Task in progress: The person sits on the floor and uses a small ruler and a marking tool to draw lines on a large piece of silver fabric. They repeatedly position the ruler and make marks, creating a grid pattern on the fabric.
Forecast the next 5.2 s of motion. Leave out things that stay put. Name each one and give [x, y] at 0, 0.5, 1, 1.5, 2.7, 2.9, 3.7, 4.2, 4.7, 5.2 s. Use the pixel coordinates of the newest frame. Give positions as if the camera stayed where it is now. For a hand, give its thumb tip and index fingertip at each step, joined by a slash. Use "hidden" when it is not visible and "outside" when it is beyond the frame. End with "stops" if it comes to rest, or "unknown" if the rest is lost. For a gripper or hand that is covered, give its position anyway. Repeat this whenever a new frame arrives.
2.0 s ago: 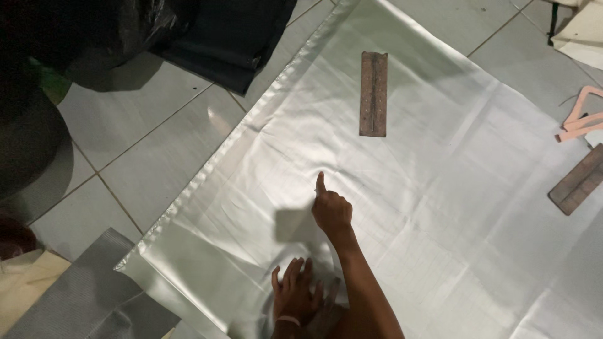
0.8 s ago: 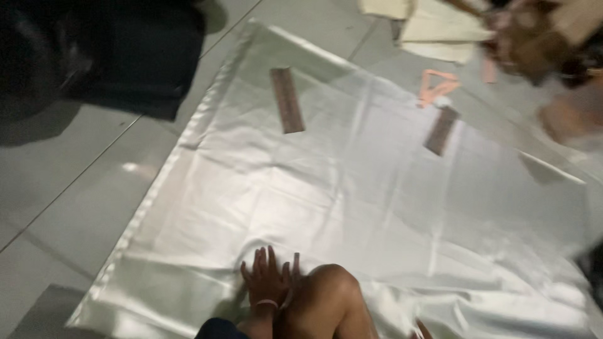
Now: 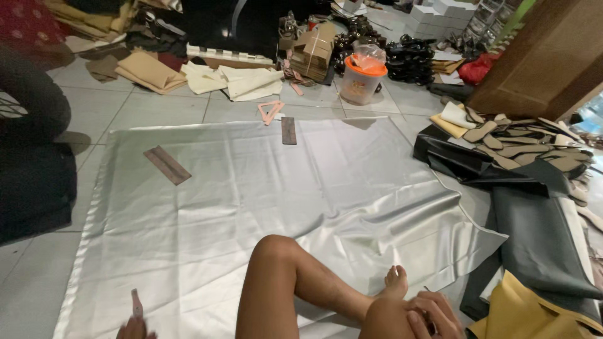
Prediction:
small pinkish ruler strip: [138, 308] [138, 308] [138, 308] [138, 308] [93, 291] [74, 297] [100, 289] [105, 282] stops
left hand: [317, 286]/[317, 264] [312, 278]/[310, 258] outside outside/[141, 333] [114, 326]/[116, 310] [104, 325]/[97, 302] [113, 326]/[108, 286] [122, 317]/[117, 280] [123, 308]/[114, 277] [124, 309]/[120, 283]
right hand: [413, 311]/[417, 308] [406, 272]/[403, 270] [319, 241]/[316, 241] [258, 289]/[259, 275] [229, 298]/[230, 281] [223, 282]/[235, 273] [120, 316]/[129, 282] [126, 315]/[130, 278] stops

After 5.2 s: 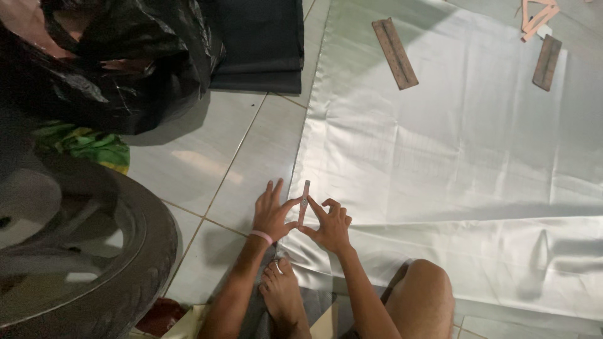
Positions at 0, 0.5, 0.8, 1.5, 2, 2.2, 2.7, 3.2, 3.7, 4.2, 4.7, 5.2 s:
small thin marking tool: hidden [304, 209] [303, 209] [316, 181] [316, 182] [318, 182] [307, 238] [316, 214] [316, 202] [343, 220] [339, 216] [337, 216]
left hand: [297, 226]/[298, 200] [311, 221]/[315, 214] [313, 221]/[318, 210] [303, 214]/[305, 206] [300, 215]/[305, 205] [299, 217]/[304, 206] [299, 218]/[299, 213] [300, 224]/[302, 208] [303, 227]/[303, 193] [310, 229]/[310, 192] [308, 228]/[313, 196] [306, 228]/[311, 197]
right hand: [298, 231]/[309, 199] [312, 210]/[306, 207] [310, 214]/[305, 213] [324, 183]/[318, 179] [327, 181]/[320, 180] [328, 183]/[323, 180] [317, 245]/[308, 236] [328, 222]/[321, 214] [327, 205]/[322, 203] [319, 232]/[328, 210] [310, 231]/[319, 204] [308, 231]/[318, 205]

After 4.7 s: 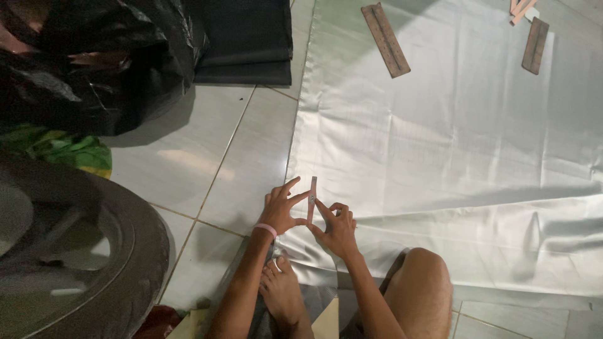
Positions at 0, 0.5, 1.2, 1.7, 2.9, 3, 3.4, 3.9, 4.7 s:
small pinkish ruler strip: [312, 200] [310, 201] [315, 200] [317, 201] [312, 200] [314, 202] [308, 206] [338, 163] [376, 110]
small thin marking tool: [337, 212] [334, 212] [311, 217] [325, 180] [323, 203] [320, 203] [338, 209] [490, 235] [521, 168]
left hand: [307, 225]/[310, 193] [305, 225]/[308, 194] [314, 222]/[320, 209] [327, 218]/[324, 205] [309, 220]/[309, 207] [310, 221]/[310, 206] [303, 228]/[315, 204] [301, 201]/[295, 192] [377, 118]/[348, 102]
right hand: [309, 228]/[316, 201] [307, 228]/[315, 202] [315, 217]/[311, 217] [334, 180]/[328, 178] [335, 211]/[329, 204] [334, 207]/[327, 200] [351, 214]/[344, 207] [493, 242]/[490, 235] [511, 165]/[523, 166]

